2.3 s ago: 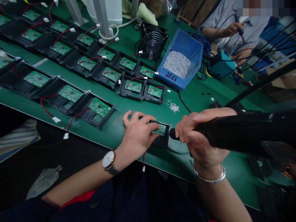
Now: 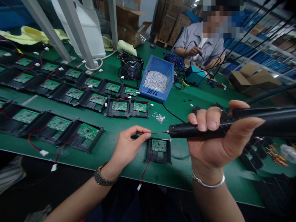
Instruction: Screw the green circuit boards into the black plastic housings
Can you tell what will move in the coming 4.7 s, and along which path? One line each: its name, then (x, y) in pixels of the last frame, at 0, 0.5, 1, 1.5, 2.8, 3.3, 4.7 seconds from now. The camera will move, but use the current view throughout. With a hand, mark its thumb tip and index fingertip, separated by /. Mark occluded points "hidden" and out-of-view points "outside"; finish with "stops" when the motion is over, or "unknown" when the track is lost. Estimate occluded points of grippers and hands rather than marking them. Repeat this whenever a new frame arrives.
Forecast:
black electric screwdriver: (236, 125) (237, 129) (226, 140) (216, 140) (213, 107) (232, 128) (232, 140)
left hand: (150, 134)/(150, 134) (152, 135)/(152, 141) (155, 151)/(157, 139) (155, 150)/(158, 138) (161, 152)/(155, 134) (156, 137)/(156, 134) (160, 161)/(160, 138)
right hand: (255, 123)/(237, 107) (273, 123)/(242, 109) (209, 143)/(210, 125) (184, 145)/(189, 129) (195, 102)/(202, 98) (262, 130)/(244, 110) (203, 137)/(211, 129)

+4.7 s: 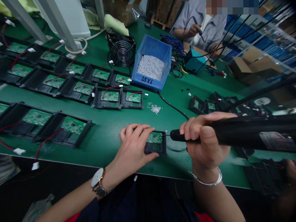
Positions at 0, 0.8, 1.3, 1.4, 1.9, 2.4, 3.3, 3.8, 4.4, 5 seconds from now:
black electric screwdriver: (236, 133) (264, 135) (254, 116) (252, 113) (243, 98) (208, 86) (274, 137) (277, 143) (272, 145) (278, 137)
black housing with green circuit board: (155, 142) (161, 140) (218, 147) stops
black housing with green circuit board: (71, 131) (71, 131) (71, 131) (73, 131) (81, 130) (142, 137) (155, 140) (155, 140) (156, 139) (155, 138)
black housing with green circuit board: (33, 123) (33, 123) (33, 123) (33, 123) (47, 123) (116, 135) hidden hidden (124, 141) (124, 141)
left hand: (155, 153)/(155, 131) (163, 152)/(160, 127) (136, 136)/(123, 103) (89, 121)/(63, 97) (54, 121)/(55, 128) (129, 135)/(127, 131) (146, 132)/(145, 134) (148, 134)/(150, 136) (155, 138)/(158, 129) (152, 137)/(155, 132)
right hand: (201, 129)/(211, 120) (264, 132)/(273, 116) unknown

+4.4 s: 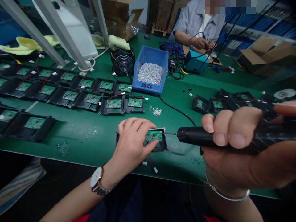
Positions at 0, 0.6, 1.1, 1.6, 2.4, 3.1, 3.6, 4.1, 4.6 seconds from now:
black electric screwdriver: (245, 137) (258, 130) (253, 127) (236, 129) (209, 137) (202, 90) (223, 87) (218, 96) (213, 103)
left hand: (155, 140)/(156, 131) (154, 140)/(156, 134) (154, 139)/(156, 133) (155, 139)/(156, 134) (155, 138)/(156, 135) (161, 147)/(157, 136) (152, 131)/(150, 123) (150, 126)/(151, 128) (151, 127)/(151, 129)

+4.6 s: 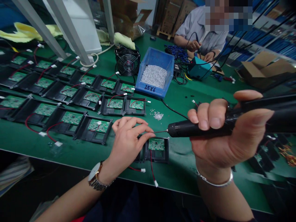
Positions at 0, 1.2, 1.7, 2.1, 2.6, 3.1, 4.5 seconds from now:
black electric screwdriver: (234, 120) (212, 145) (224, 145) (218, 113) (238, 127) (249, 139) (240, 145)
left hand: (153, 133)/(153, 134) (152, 146)/(156, 139) (152, 147)/(155, 140) (151, 148)/(155, 135) (158, 141)/(155, 130) (154, 136)/(157, 137) (158, 159)/(157, 136)
right hand: (270, 109)/(244, 99) (179, 152)/(185, 132) (189, 150)/(192, 126) (191, 108)/(197, 103) (249, 123)/(235, 108) outside/(264, 119) (210, 143)/(213, 128)

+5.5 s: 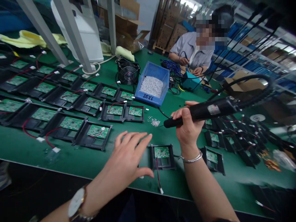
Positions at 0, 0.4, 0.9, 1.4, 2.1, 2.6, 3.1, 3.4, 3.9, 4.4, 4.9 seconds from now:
black electric screwdriver: (203, 112) (195, 109) (212, 114) (205, 124) (193, 157) (186, 161) (198, 138) (200, 111) (208, 118) (198, 130) (189, 140)
black housing with green circuit board: (126, 155) (127, 155) (139, 157) (140, 157) (143, 157) (142, 157) (142, 158) (146, 158) stops
left hand: (152, 174)/(152, 138) (115, 167)/(124, 142) (146, 162)/(139, 136) (141, 140)/(141, 142) (140, 157)/(141, 152) (140, 158)/(142, 153) (140, 157)/(142, 154) (143, 156)/(145, 159) (150, 147)/(147, 138) (146, 139)/(146, 141) (151, 155)/(147, 136)
right hand: (183, 108)/(187, 104) (177, 107)/(181, 103) (217, 108)/(205, 100) (235, 113)/(212, 106) (189, 167)/(187, 144) (167, 171)/(170, 149) (201, 138)/(199, 125) (184, 105)/(189, 102) (208, 109)/(205, 104) (220, 114)/(211, 112) (199, 140)/(194, 125)

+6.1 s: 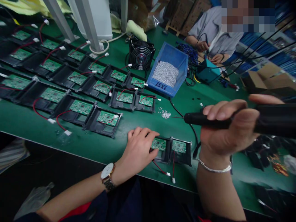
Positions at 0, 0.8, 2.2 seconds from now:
black electric screwdriver: (243, 120) (250, 115) (247, 150)
left hand: (156, 148)/(159, 137) (159, 139)/(157, 129) (160, 160)/(162, 137)
right hand: (239, 107)/(245, 99) (231, 109)/(231, 99) (219, 148)/(223, 133)

